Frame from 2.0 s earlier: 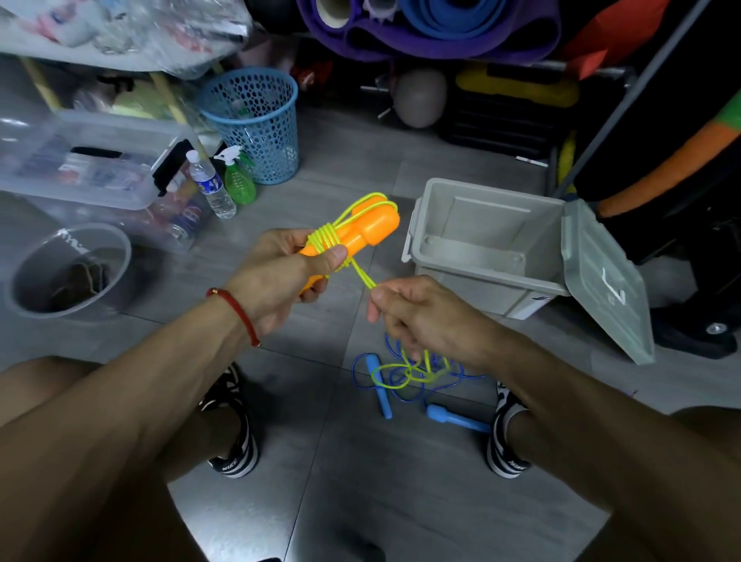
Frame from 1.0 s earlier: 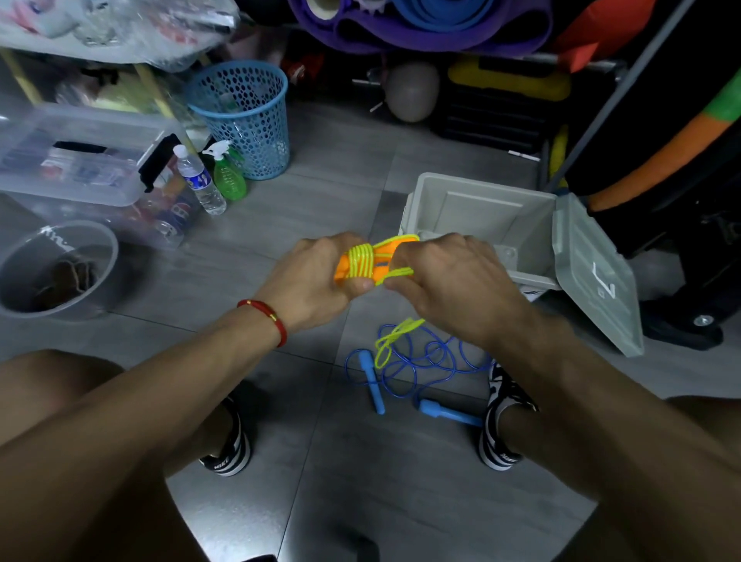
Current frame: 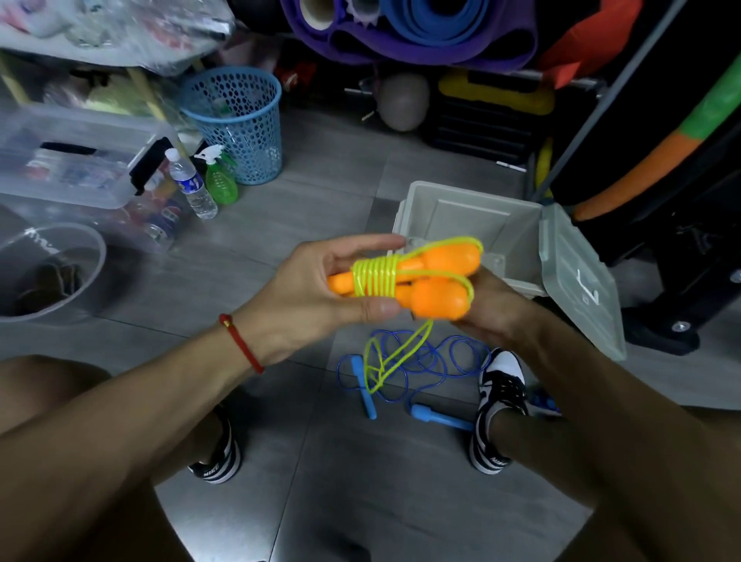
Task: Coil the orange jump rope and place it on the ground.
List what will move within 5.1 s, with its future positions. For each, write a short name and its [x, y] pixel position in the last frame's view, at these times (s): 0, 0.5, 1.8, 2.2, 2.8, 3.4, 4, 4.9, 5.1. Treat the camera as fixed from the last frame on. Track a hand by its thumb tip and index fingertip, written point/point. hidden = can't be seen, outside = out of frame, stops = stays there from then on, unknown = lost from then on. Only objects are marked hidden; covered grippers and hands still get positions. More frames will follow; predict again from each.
orange jump rope with yellow cord: [399, 279] [343, 239] [409, 301] [354, 245] [397, 255] [331, 237] [276, 243] [370, 281] [380, 275]
left hand: [395, 315]/[402, 251] [349, 252]/[340, 234] [395, 327]/[408, 285] [358, 255]/[349, 237] [378, 268]/[382, 230] [337, 240]/[336, 242] [293, 253]/[272, 250] [376, 288]/[366, 297] [385, 284]/[386, 296]
right hand: [404, 298]/[401, 290] [367, 295]/[362, 320] [419, 293]/[418, 289] [374, 299]/[362, 313] [397, 227]/[380, 272] [386, 281]/[387, 305] [471, 328]/[469, 343] [376, 316]/[391, 335] [403, 301]/[389, 312]

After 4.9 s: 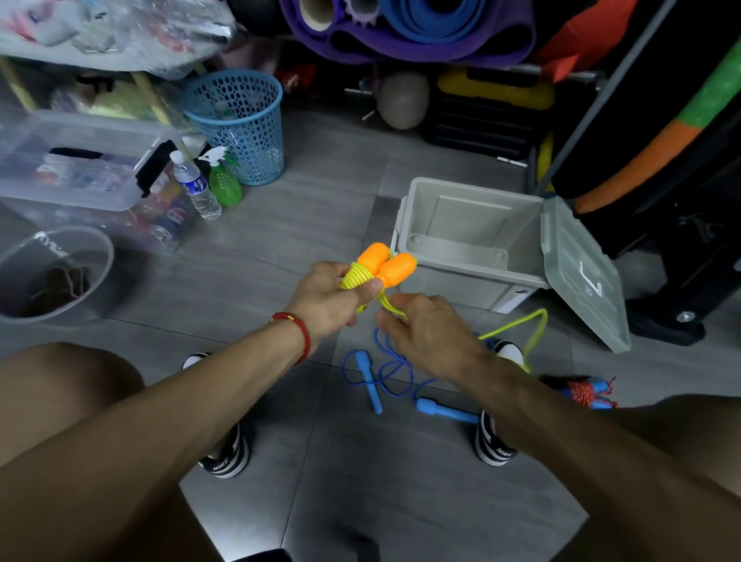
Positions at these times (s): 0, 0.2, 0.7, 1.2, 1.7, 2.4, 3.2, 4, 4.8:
orange jump rope with yellow cord: [373, 273] [383, 267] [393, 258] [385, 264] [370, 253] [402, 347] [380, 274] [395, 259] [368, 271]
left hand: [379, 280]/[369, 290] [388, 275]/[389, 288] [390, 276]/[382, 247] [394, 271]/[404, 278] [372, 259]/[365, 269] [406, 368]/[386, 340] [376, 298]/[378, 272] [383, 264]/[377, 232] [368, 283]/[361, 245]
right hand: [379, 307]/[395, 325] [406, 292]/[393, 303] [395, 272]/[401, 305] [392, 263]/[390, 294] [416, 290]/[421, 292] [405, 329]/[411, 312] [391, 310]/[381, 324] [394, 249]/[402, 291] [365, 287]/[387, 287]

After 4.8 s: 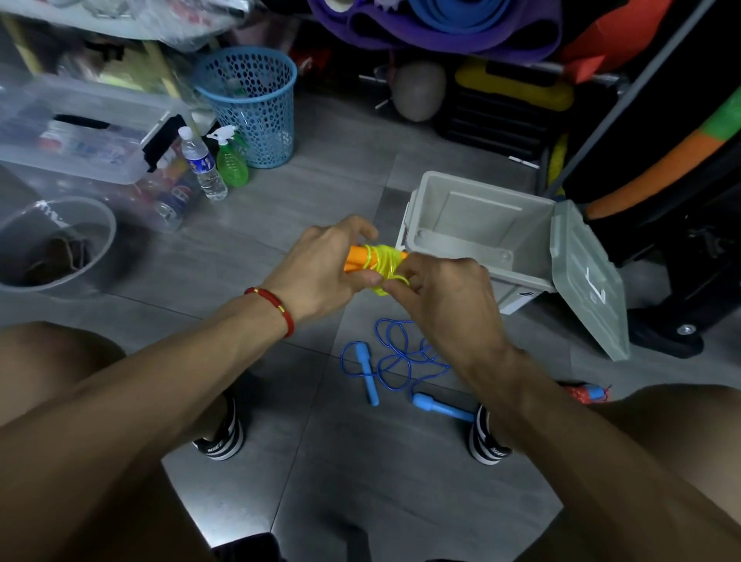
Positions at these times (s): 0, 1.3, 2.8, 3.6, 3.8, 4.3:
orange jump rope with yellow cord: [381, 262] [375, 265] [381, 263] [382, 278] [378, 284] [376, 290]
left hand: [380, 274]/[375, 236] [391, 265]/[399, 225] [401, 278]/[412, 216] [402, 274]/[402, 261] [395, 274]/[396, 264] [399, 282]/[399, 272]
right hand: [378, 278]/[400, 280] [403, 262]/[395, 249] [391, 278]/[401, 265] [407, 272]/[413, 267] [397, 291]/[405, 270] [401, 290]/[405, 272]

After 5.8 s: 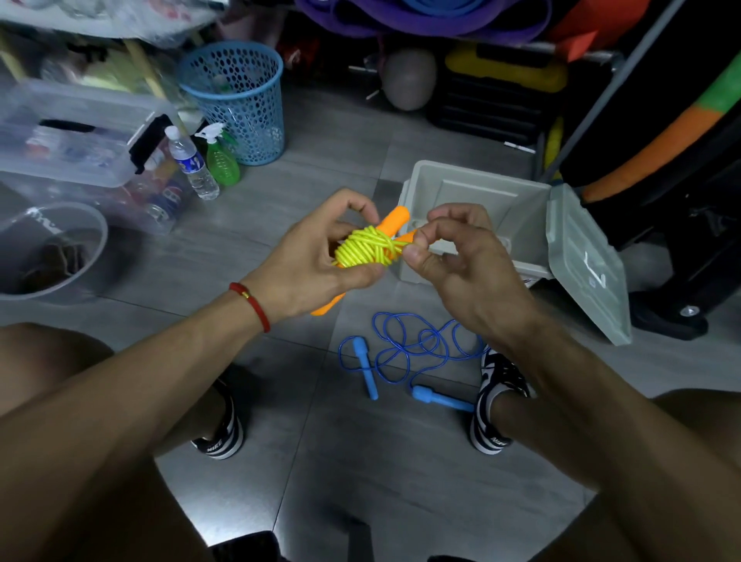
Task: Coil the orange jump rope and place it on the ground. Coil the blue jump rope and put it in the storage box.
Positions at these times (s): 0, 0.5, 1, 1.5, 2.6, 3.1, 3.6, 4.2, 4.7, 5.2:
orange jump rope with yellow cord: [366, 249] [386, 243] [565, 221] [660, 415] [578, 398] stops
blue jump rope: [404, 352] [404, 352] [404, 352] [404, 352] [404, 352] [407, 349] [389, 301] [264, 165] [343, 215] [314, 222]
left hand: [384, 274]/[373, 228] [397, 270]/[385, 221] [567, 255]/[587, 171] [537, 290]/[553, 263] [362, 320]/[369, 299] [348, 311]/[352, 299] [400, 288]/[400, 304] [258, 152]/[265, 159] [338, 234]/[331, 255] [323, 255]/[330, 217]
right hand: [400, 252]/[408, 255] [411, 245]/[427, 253] [545, 237]/[546, 192] [635, 410]/[640, 437] [409, 337]/[410, 335] [360, 378]/[360, 381] [375, 339]/[391, 319] [424, 337]/[431, 356] [366, 244]/[386, 259] [385, 254]/[395, 265]

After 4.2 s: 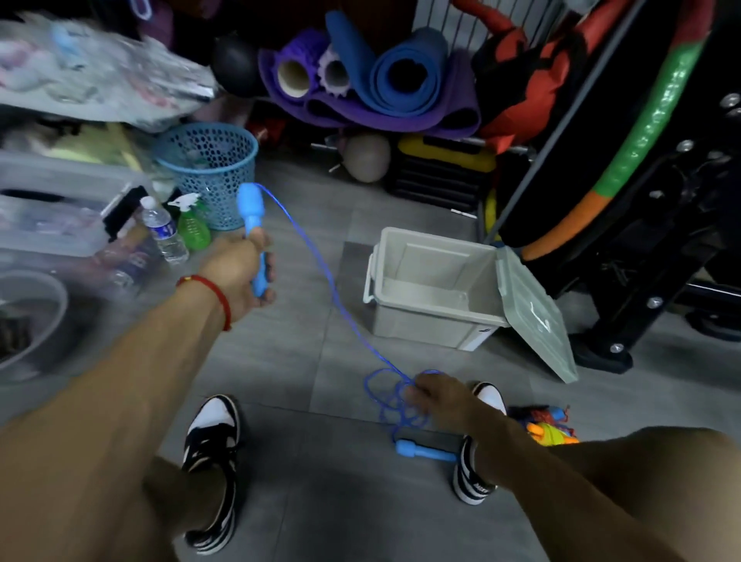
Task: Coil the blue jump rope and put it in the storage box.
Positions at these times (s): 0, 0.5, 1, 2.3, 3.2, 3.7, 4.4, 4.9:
blue jump rope: [255, 238] [328, 280] [301, 287] [282, 289] [283, 274] [254, 250] [380, 369] [370, 328]
left hand: [264, 231]/[271, 238] [335, 299]/[331, 319] [321, 319]/[323, 284] [295, 305]/[291, 313] [313, 325]/[309, 288] [269, 262]/[277, 271] [389, 387]/[383, 366] [401, 386]/[401, 345]
right hand: [410, 388]/[419, 406] [364, 308]/[380, 320] [381, 316]/[389, 325] [458, 407]/[472, 420] [424, 352]/[426, 356] [440, 407]/[451, 423] [440, 310]/[430, 318] [427, 272]/[422, 267]

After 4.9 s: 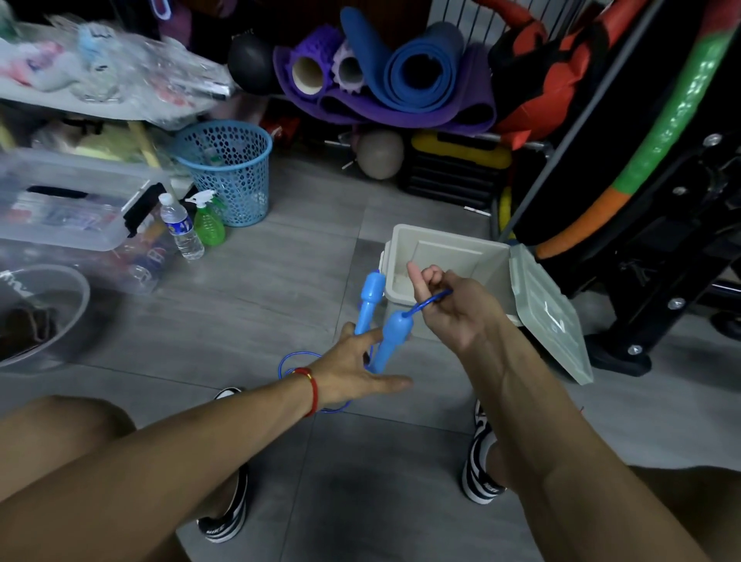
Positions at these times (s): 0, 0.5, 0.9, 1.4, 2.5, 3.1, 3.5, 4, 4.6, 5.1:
blue jump rope: [381, 324] [401, 315] [413, 309] [409, 278] [351, 207] [347, 207] [395, 324] [419, 327] [389, 271] [348, 273]
left hand: [411, 382]/[412, 341] [400, 348]/[382, 346] [408, 330]/[401, 298] [409, 284]/[403, 291] [350, 215]/[359, 238] [345, 223]/[340, 217] [378, 338]/[374, 339] [400, 333]/[390, 327] [370, 275]/[359, 270] [331, 282]/[318, 269]
right hand: [439, 269]/[434, 264] [435, 278]/[426, 278] [434, 270]/[420, 281] [427, 220]/[428, 249] [380, 253]/[369, 272] [391, 265]/[397, 292] [421, 286]/[424, 283] [424, 290]/[421, 286] [385, 302]/[380, 321] [386, 335]/[376, 359]

